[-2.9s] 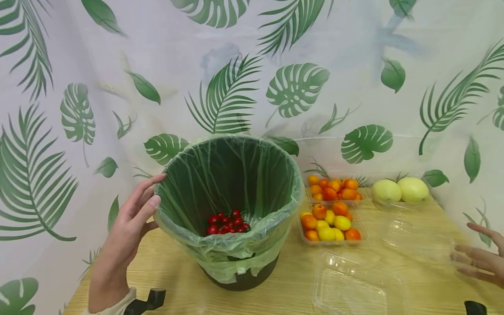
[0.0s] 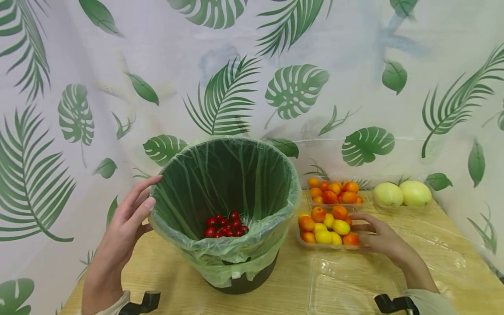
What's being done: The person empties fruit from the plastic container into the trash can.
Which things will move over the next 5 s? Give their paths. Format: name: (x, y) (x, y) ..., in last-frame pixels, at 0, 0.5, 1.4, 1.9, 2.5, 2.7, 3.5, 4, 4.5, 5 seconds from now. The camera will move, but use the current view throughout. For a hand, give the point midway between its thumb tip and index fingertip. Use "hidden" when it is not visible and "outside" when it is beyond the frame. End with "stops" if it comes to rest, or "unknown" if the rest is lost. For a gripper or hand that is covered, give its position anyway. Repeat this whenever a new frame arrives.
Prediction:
clear plastic fruit container: (329, 231) (335, 231) (335, 221) (338, 208) (352, 187) (360, 177) (341, 148) (311, 138) (277, 141) (264, 146)
right hand: (352, 222) (356, 222) (359, 208) (373, 194) (393, 182) (402, 175) (391, 148) (360, 139) (325, 140) (310, 148)

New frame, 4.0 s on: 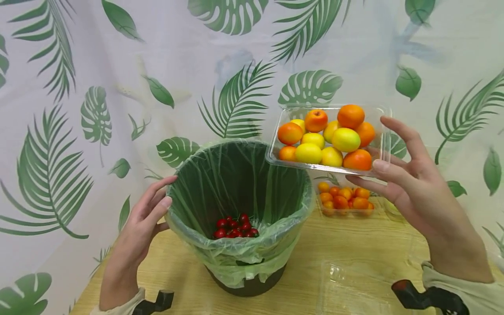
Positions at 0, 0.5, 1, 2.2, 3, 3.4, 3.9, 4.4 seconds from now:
clear plastic fruit container: (329, 141) (296, 144) (284, 148) (274, 154) (271, 157) (270, 159) stops
right hand: (375, 144) (340, 144) (325, 152) (309, 163) (300, 174) (298, 176) (296, 180) (295, 180)

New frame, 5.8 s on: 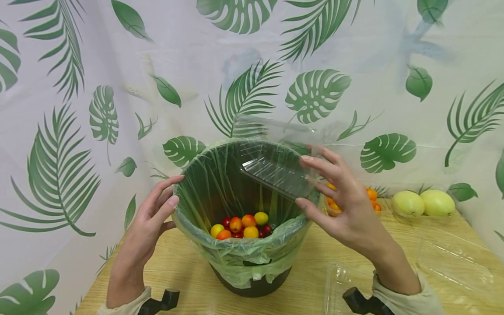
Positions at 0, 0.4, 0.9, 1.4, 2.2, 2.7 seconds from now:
clear plastic fruit container: (278, 161) (314, 152) (384, 168) (373, 184) (360, 247) (355, 254)
right hand: (306, 180) (352, 172) (426, 176) (409, 187) (382, 223) (385, 240)

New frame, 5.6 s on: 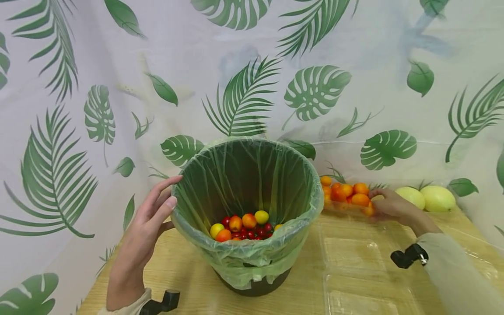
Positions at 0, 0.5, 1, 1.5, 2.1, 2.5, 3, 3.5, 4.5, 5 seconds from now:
clear plastic fruit container: (348, 198) (348, 193) (357, 177) (362, 164) (352, 142) (315, 148) (294, 146) (289, 146) (286, 154) (289, 154)
right hand: (368, 199) (368, 192) (385, 176) (396, 162) (396, 141) (369, 143) (343, 148) (330, 152) (326, 166) (327, 170)

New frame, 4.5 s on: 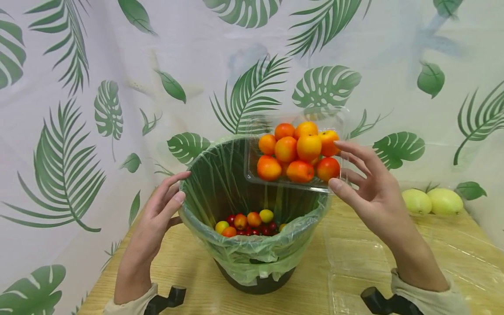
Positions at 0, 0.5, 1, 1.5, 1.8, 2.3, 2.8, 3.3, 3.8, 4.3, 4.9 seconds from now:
clear plastic fruit container: (297, 151) (299, 152) (295, 156) (290, 160) (290, 162) (289, 162) (287, 164) (300, 161) (367, 152) (378, 159) (367, 189)
right hand: (335, 165) (336, 169) (332, 176) (329, 180) (328, 180) (328, 183) (326, 187) (335, 182) (408, 166) (407, 170) (396, 185)

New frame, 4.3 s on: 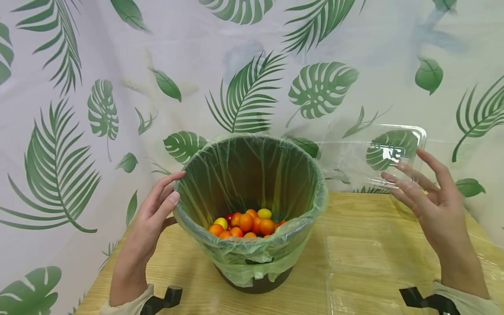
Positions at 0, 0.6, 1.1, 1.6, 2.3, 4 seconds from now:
clear plastic fruit container: (374, 157) (365, 187) (352, 211) (348, 209) stops
right hand: (404, 168) (393, 182) (381, 189) (380, 195) (435, 187) unknown

